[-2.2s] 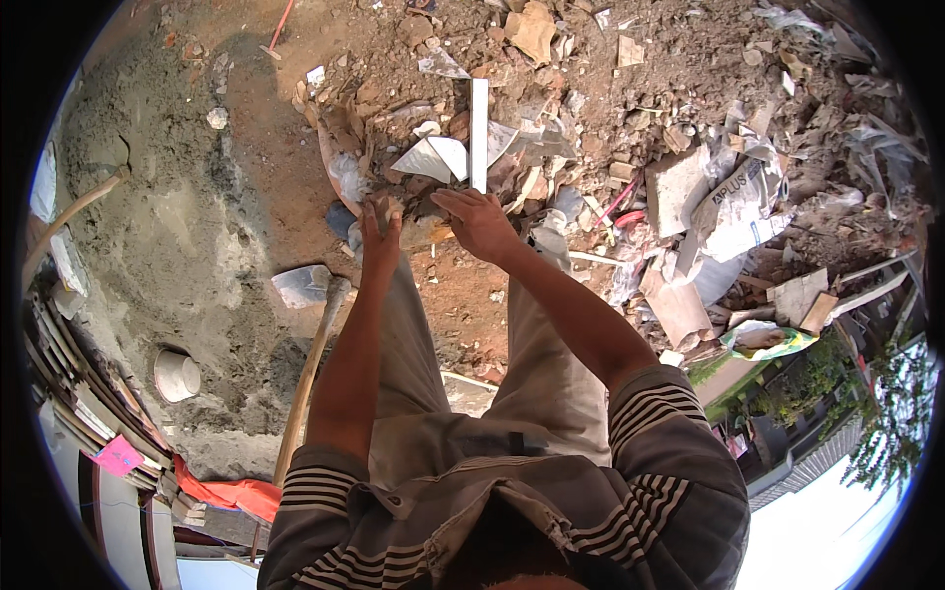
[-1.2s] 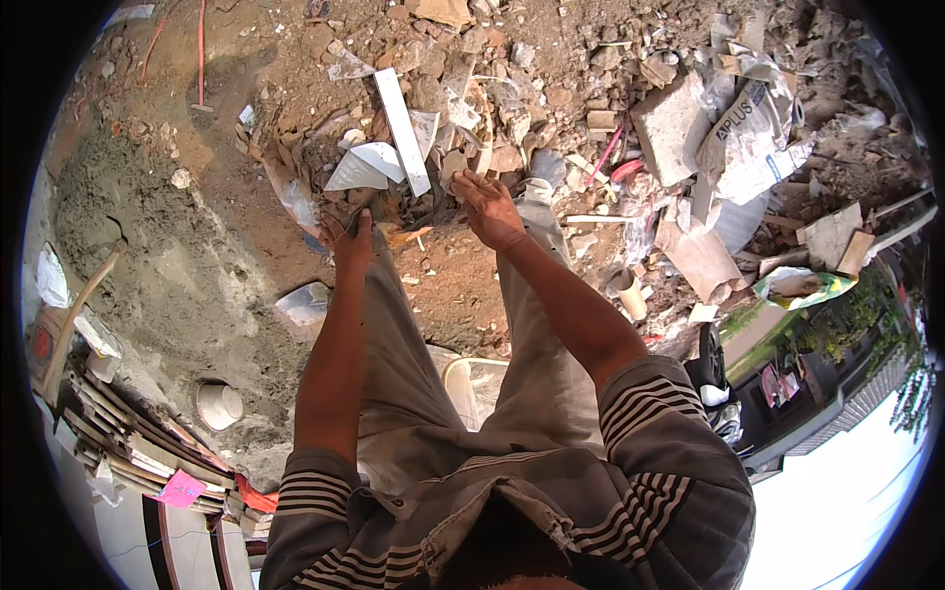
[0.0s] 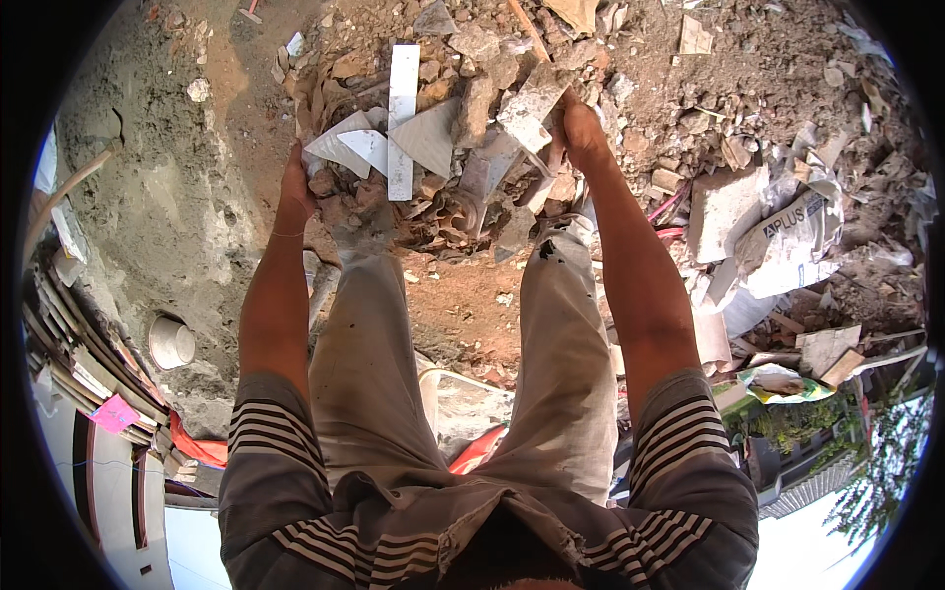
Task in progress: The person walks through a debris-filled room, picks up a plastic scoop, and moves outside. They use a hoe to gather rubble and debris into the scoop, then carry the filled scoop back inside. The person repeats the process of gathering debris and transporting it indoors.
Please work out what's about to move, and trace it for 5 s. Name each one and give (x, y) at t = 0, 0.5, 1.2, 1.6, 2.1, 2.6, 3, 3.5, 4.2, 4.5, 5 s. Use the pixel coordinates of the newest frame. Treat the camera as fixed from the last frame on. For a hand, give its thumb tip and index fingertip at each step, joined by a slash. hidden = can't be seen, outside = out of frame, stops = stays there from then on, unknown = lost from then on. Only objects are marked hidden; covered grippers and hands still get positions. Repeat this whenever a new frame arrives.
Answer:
scoop filled with rubble and broken tiles: (431, 145) (436, 146) (465, 263) (420, 507) hidden hidden hidden hidden hidden hidden hidden
left hand: (298, 139)/(320, 140) (314, 148)/(334, 148) (325, 275)/(346, 283) (181, 580)/(182, 494) unknown
right hand: (557, 90)/(545, 107) (543, 109)/(540, 99) (631, 258)/(620, 232) (845, 395)/(846, 327) unknown

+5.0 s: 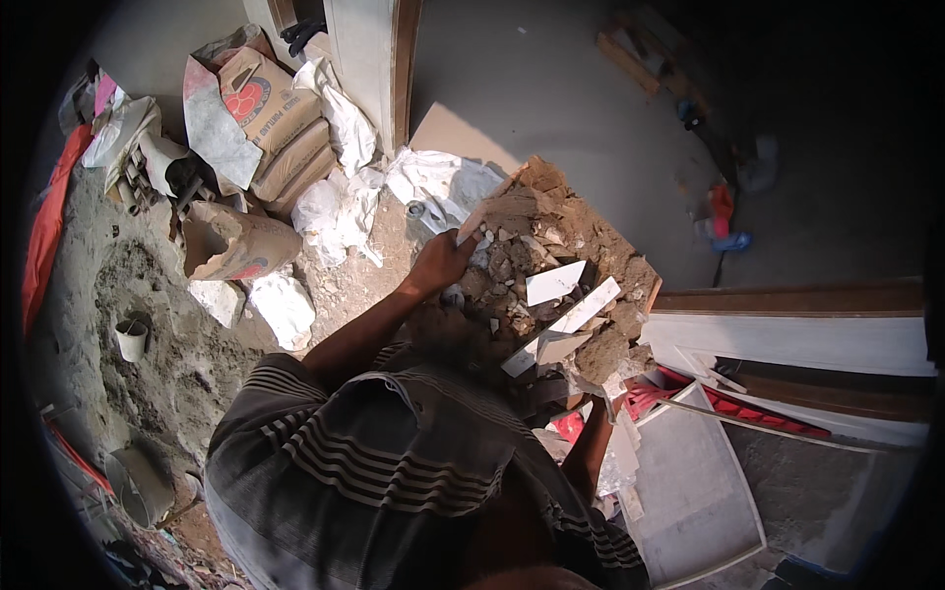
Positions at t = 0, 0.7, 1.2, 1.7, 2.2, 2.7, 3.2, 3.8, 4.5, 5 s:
scoop filled with rubble and broken tiles: (539, 288) (571, 73) (588, 14) (613, 8) (587, 3) outside outside outside outside outside
left hand: (477, 237)/(461, 244) (508, 30)/(492, 47) outside/(520, 2) outside outside outside outside outside outside outside
right hand: (613, 321)/(613, 311) (647, 127)/(642, 124) (644, 43)/(643, 43) (659, 38)/(659, 38) (631, 23)/(631, 23) (635, 5)/(633, 4) (646, 7)/(645, 7) outside outside outside

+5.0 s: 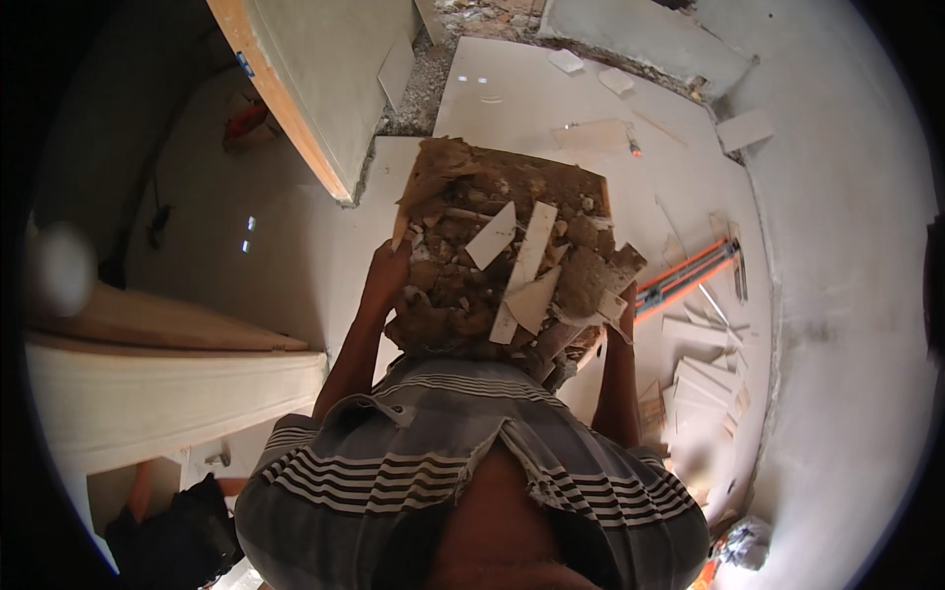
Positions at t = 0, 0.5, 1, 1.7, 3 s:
scoop filled with rubble and broken tiles: (505, 254) (560, 138) (546, 83) (550, 94) (544, 102)
left hand: (411, 235)/(412, 253) (479, 116)/(478, 132) (485, 57)/(482, 72) (486, 81)/(485, 96) (474, 93)/(475, 99)
right hand: (612, 272)/(608, 266) (640, 161)/(637, 157) (613, 109)/(613, 109) (619, 100)/(613, 97) (611, 98)/(606, 99)

